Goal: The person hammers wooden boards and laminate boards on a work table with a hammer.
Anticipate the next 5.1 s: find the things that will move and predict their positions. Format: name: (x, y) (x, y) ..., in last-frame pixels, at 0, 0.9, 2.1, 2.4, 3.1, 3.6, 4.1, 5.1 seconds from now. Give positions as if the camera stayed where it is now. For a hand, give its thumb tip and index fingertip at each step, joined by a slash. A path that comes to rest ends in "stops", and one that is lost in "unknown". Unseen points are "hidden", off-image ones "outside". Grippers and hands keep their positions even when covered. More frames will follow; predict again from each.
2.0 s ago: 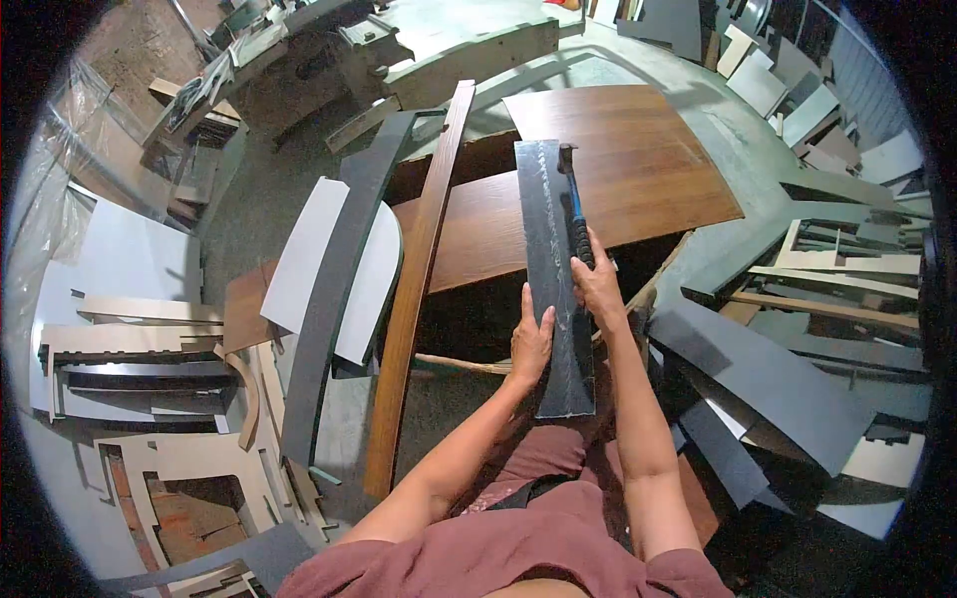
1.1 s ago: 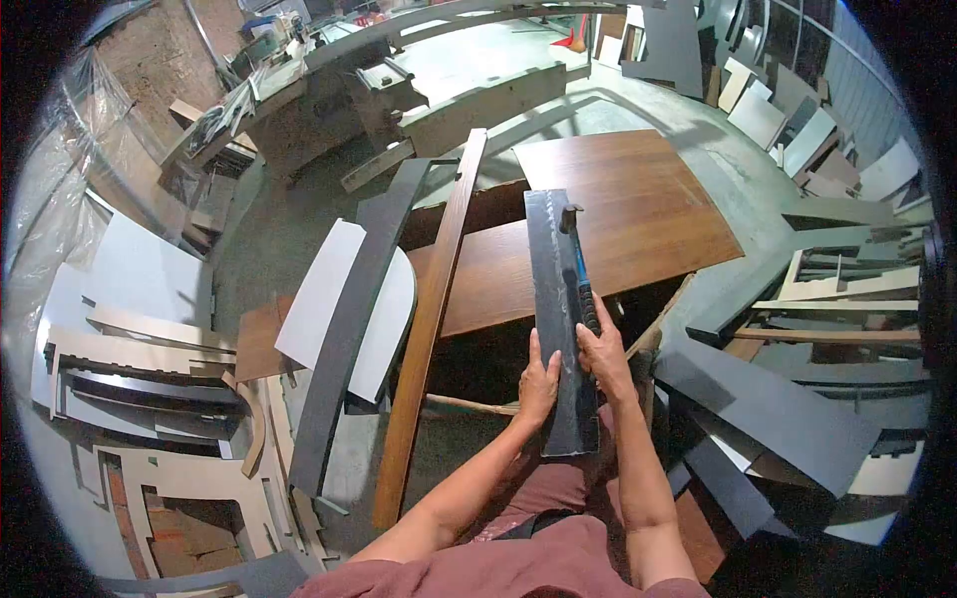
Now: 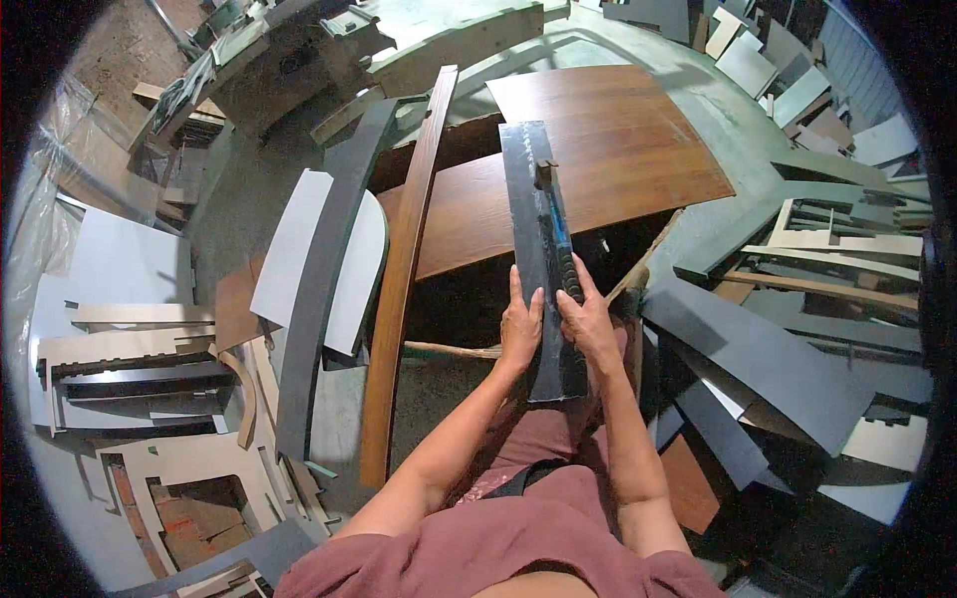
claw hammer with blue and black handle: (559, 232) (622, 263) (567, 260) (608, 285) (638, 311) (644, 297) (613, 282) (637, 337)
dark grey scuffed laminate board: (540, 257) (570, 237) (569, 217) (572, 227) (580, 236) (581, 243) (570, 229) (576, 242)
left hand: (540, 291)/(510, 265) (565, 266)/(535, 240) (576, 323)/(550, 280) (589, 356)/(567, 301) (600, 369)/(578, 312) (611, 363)/(588, 311) (598, 360)/(587, 311) (603, 366)/(563, 314)
right hand: (559, 295)/(572, 260) (610, 325)/(629, 289) (568, 326)/(583, 290) (603, 354)/(619, 315) (625, 382)/(645, 342) (630, 362)/(647, 324) (606, 342)/(621, 308) (624, 401)/(645, 362)

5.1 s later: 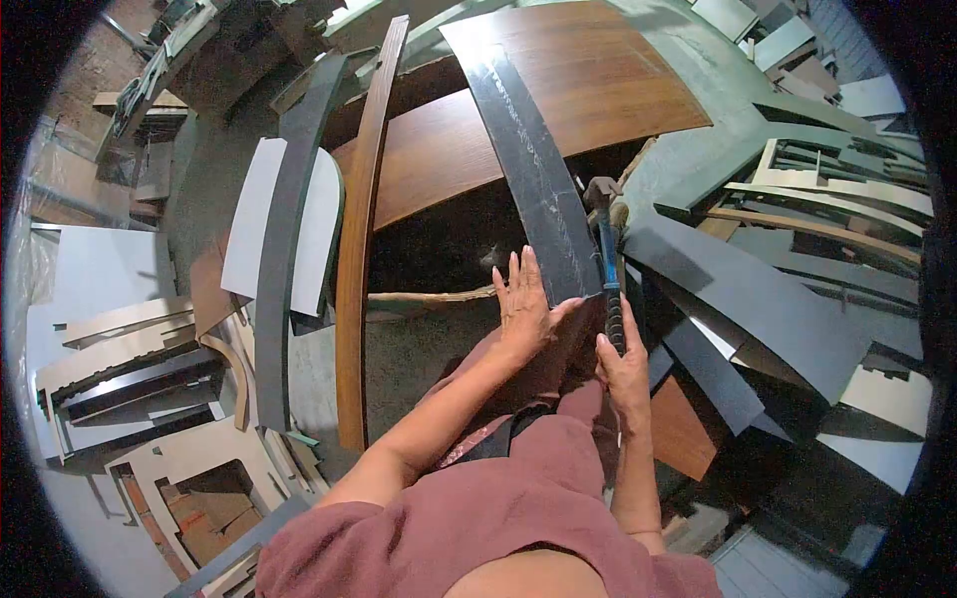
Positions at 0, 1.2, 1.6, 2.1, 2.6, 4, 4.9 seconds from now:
claw hammer with blue and black handle: (609, 269) (616, 336) (620, 344) (586, 347) (599, 148) (600, 132) (600, 132)
dark grey scuffed laminate board: (535, 172) (540, 175) (541, 174) (543, 175) (537, 167) (720, 273) (704, 359)
left hand: (576, 303)/(527, 250) (572, 317)/(530, 253) (567, 307)/(531, 253) (562, 309)/(530, 253) (567, 311)/(528, 253) (545, 351)/(537, 330) (560, 358)/(556, 340)
right hand: (599, 340)/(619, 296) (598, 403)/(618, 367) (601, 406)/(626, 371) (579, 415)/(600, 376) (610, 204)/(623, 175) (746, 316)/(742, 321) (711, 353)/(719, 364)

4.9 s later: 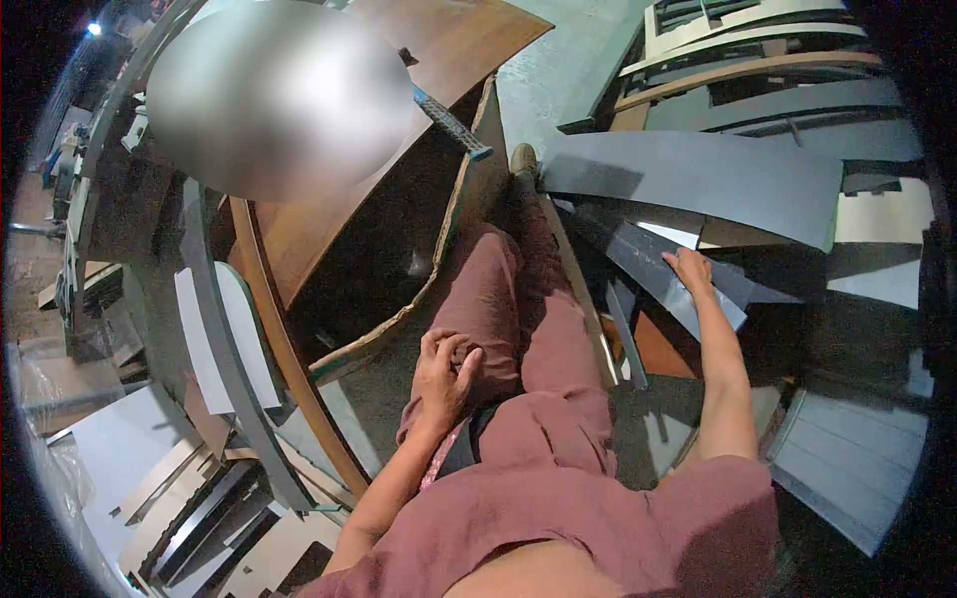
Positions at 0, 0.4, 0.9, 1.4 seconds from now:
left hand: (476, 353)/(464, 339) (480, 350)/(467, 335) (472, 351)/(457, 335) (264, 403)/(239, 399)
right hand: (664, 255)/(680, 262) (645, 245)/(657, 247) (605, 252)/(605, 239) (505, 276)/(521, 287)

